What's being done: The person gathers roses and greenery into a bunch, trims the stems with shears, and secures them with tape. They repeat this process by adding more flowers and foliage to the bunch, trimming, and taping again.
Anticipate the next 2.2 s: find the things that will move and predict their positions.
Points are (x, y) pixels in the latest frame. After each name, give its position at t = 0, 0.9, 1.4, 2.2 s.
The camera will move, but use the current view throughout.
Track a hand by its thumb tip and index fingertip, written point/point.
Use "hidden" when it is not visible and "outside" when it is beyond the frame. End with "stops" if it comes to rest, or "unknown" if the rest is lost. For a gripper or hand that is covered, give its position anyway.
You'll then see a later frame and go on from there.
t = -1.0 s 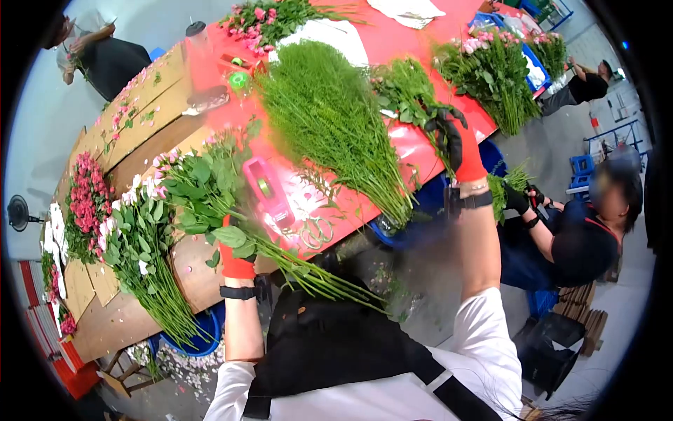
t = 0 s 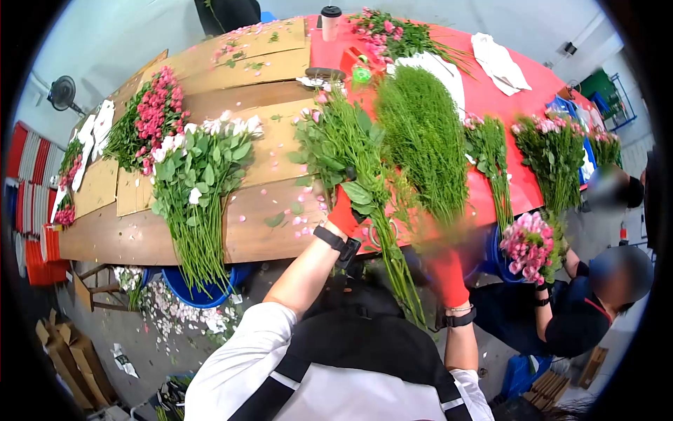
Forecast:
bunch of pale pink roses and greenery: (355, 179) (344, 183) (335, 189) (347, 193)
left hand: (358, 173)/(374, 169) (344, 186)/(359, 177) (327, 185)/(346, 178) (324, 243)/(334, 218)
right hand: (427, 261)/(428, 249) (395, 195)/(394, 186) (371, 212)/(370, 192) (362, 242)/(373, 217)

